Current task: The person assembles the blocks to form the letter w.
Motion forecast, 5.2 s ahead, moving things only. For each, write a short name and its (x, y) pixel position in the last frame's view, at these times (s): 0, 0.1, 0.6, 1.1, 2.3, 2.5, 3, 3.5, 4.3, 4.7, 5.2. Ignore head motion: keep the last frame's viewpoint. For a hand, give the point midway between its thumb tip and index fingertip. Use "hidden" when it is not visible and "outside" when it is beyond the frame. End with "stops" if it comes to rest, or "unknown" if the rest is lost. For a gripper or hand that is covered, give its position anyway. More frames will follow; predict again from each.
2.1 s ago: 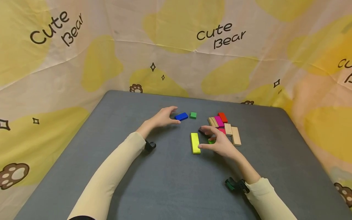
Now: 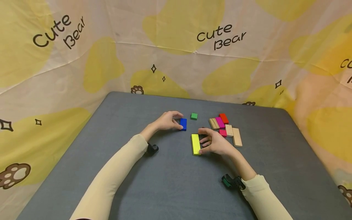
blue rectangular block: (183, 124) (183, 125) (179, 126) (179, 126) (176, 128) stops
long yellow block: (196, 144) (196, 144) (196, 144) (195, 144) (187, 146) (183, 146) (183, 144) stops
left hand: (181, 122) (181, 123) (178, 126) (176, 126) (173, 126) stops
right hand: (196, 141) (196, 141) (196, 142) (194, 143) (185, 142) (181, 143) stops

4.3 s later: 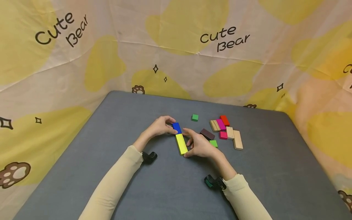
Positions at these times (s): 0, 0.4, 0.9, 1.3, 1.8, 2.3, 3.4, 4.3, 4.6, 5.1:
small light green square block: (213, 144) (213, 144) (213, 144) (213, 144) (213, 144) (213, 144) (213, 144) (211, 146) (210, 146) (204, 153)
right hand: (181, 142) (181, 142) (181, 143) (181, 143) (192, 140) (212, 141) (214, 147) (212, 146) (209, 147) (203, 154)

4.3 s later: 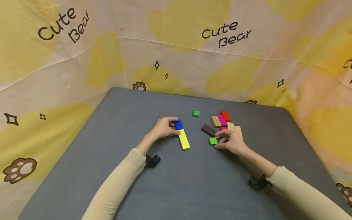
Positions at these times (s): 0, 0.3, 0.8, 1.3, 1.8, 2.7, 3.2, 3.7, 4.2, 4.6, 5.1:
small light green square block: (213, 141) (212, 142) (207, 148) (198, 152) (197, 151) (195, 153) stops
right hand: (213, 141) (211, 143) (205, 149) (197, 153) (197, 152) (195, 153) stops

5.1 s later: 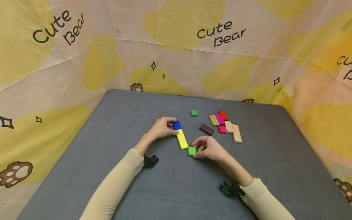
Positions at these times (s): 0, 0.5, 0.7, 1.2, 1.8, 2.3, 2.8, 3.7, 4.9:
right hand: (191, 152) (191, 152) (191, 152) (195, 143) (205, 128) stops

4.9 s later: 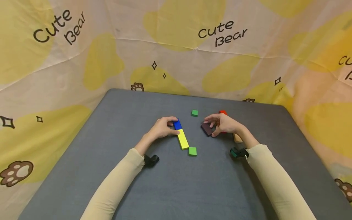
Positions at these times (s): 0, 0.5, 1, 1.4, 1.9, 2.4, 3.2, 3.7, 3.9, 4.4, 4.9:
dark brown rectangular block: (207, 129) (204, 126) (205, 136) (202, 139) (200, 141) stops
right hand: (206, 128) (203, 126) (203, 135) (202, 138) (200, 141) stops

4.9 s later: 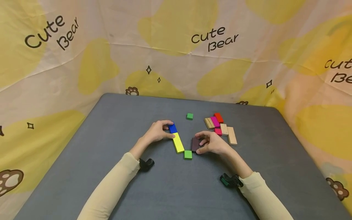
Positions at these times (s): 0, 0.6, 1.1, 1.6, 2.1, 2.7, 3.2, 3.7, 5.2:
striped natural wood block: (210, 123) (210, 123) (210, 123) (210, 123) (209, 123) (209, 123) (208, 124) (207, 124) (199, 131)
right hand: (194, 143) (212, 126) (209, 124) (207, 123) (207, 124) (207, 124) (206, 125) (204, 124) (199, 130)

